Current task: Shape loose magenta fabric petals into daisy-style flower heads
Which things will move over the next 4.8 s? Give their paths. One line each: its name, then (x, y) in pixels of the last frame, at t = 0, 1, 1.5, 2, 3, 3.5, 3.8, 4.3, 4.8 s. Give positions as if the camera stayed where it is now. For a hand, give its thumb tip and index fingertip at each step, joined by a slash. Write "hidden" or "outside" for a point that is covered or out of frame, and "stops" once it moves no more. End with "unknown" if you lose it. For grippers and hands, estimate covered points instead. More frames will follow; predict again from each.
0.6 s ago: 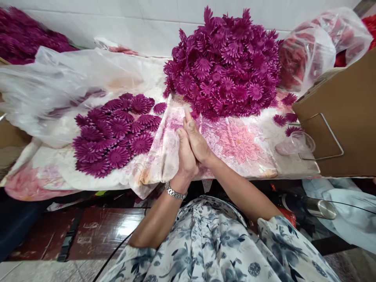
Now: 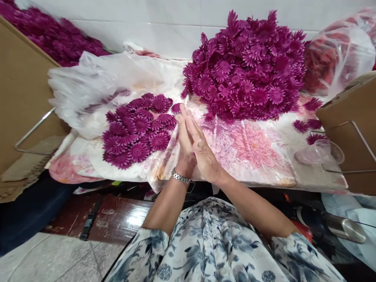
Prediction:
right hand: (199, 129)/(189, 104) (193, 117)/(187, 101) (191, 123)/(185, 102) (203, 107)/(196, 95) (193, 144)/(189, 119) (207, 150)/(205, 122) (220, 134)/(209, 117) (234, 133)/(224, 118) (235, 150)/(235, 143)

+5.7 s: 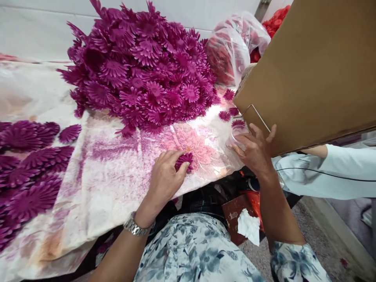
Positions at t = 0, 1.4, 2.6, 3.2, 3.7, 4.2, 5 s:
stack of magenta fabric petals: (184, 161) (168, 169) (143, 178) (130, 183) (115, 189) (136, 175) (145, 183)
left hand: (187, 161)/(188, 152) (96, 143)/(135, 122) (149, 159)/(155, 160) (126, 159)/(151, 144) (140, 163)/(146, 153) (140, 165)/(144, 160) (154, 182)/(159, 171)
right hand: (230, 145)/(232, 141) (124, 178)/(129, 133) (146, 181)/(141, 158) (109, 195)/(103, 141) (124, 183)/(121, 133) (150, 174)/(146, 161) (157, 174)/(156, 177)

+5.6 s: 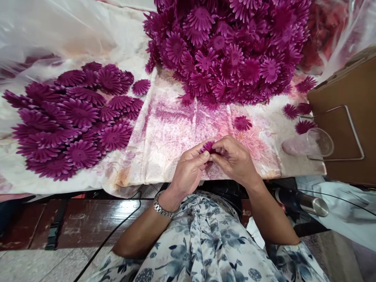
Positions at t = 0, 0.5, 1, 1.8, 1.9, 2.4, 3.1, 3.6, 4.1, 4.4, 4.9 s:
magenta fabric petal: hidden hidden hidden hidden hidden hidden hidden hidden hidden (247, 122) (259, 110)
left hand: (214, 150)/(218, 141) (205, 146)/(206, 136) (207, 148)/(209, 139) (210, 147)/(211, 139) (212, 149)/(213, 141) (209, 149)/(208, 140) (207, 148)/(208, 139) (206, 148)/(205, 137) (213, 147)/(215, 138) (209, 148)/(209, 138) (216, 149)/(216, 139)
right hand: (210, 154)/(212, 154) (246, 119)/(245, 108) (245, 116)/(246, 103) (206, 152)/(209, 148) (206, 151)/(209, 152) (227, 133)/(231, 123) (231, 133)/(232, 122) (234, 132)/(230, 133) (208, 153)/(209, 154) (245, 125)/(241, 125) (212, 150)/(211, 153)

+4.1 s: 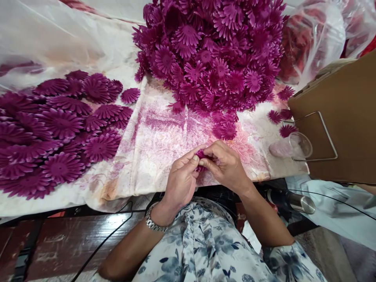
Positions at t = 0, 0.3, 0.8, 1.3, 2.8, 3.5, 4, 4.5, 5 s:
stack of magenta fabric petals: (200, 159) (201, 158) (201, 160) (199, 156) (197, 157) (197, 159) (198, 158) (195, 157) (191, 158)
magenta fabric petal: hidden (234, 130) (244, 118) (244, 118) hidden hidden hidden hidden hidden
left hand: (203, 154)/(206, 145) (200, 155)/(199, 145) (206, 156)/(206, 146) (201, 154)/(201, 145) (194, 149)/(195, 141) (196, 151)/(196, 141) (201, 155)/(200, 145) (199, 156)/(200, 154) (191, 153)/(191, 158)
right hand: (199, 160)/(200, 161) (233, 132)/(230, 131) (203, 157)/(202, 159) (207, 155)/(208, 149) (228, 135)/(229, 128) (230, 134)/(231, 128) (204, 155)/(201, 160) (197, 159)/(199, 156) (232, 127)/(237, 118)

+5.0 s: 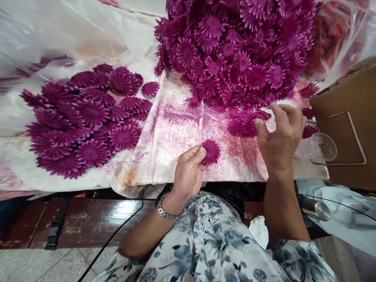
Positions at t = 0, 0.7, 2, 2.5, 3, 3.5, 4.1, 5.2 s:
stack of magenta fabric petals: (210, 152) (210, 152) (214, 149) (208, 150) (211, 154) (202, 150) (208, 152) (204, 149)
left hand: (211, 147)/(209, 152) (210, 147)/(207, 152) (220, 150)/(220, 148) (209, 146)/(209, 148) (215, 150)/(215, 150) (203, 146)/(204, 148) (208, 150)/(208, 150) (206, 149)/(207, 145)
right hand: (252, 124)/(258, 115) (244, 128)/(247, 119) (214, 154)/(216, 157) (254, 122)/(254, 118) (217, 149)/(217, 154) (257, 124)/(256, 121) (227, 143)/(226, 150) (205, 154)/(210, 152)

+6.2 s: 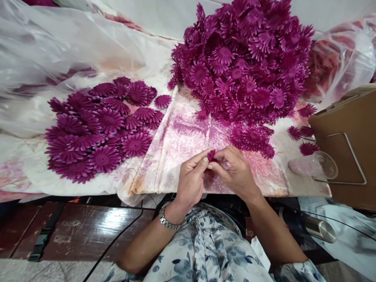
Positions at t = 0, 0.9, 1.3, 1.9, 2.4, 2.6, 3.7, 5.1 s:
magenta fabric petal: hidden hidden hidden (213, 158) (251, 141) hidden hidden hidden
left hand: (212, 156)/(213, 149) (210, 157)/(209, 152) (211, 159)/(212, 152) (206, 156)/(204, 152) (203, 151)/(206, 150) (210, 156)/(205, 153) (204, 156)/(203, 155) (206, 159)/(204, 149)
right hand: (214, 161)/(217, 162) (214, 160)/(211, 163) (211, 159)/(209, 160) (224, 157)/(221, 160) (258, 141)/(256, 138) (264, 143)/(262, 133) (204, 161)/(209, 158) (214, 155)/(208, 154)

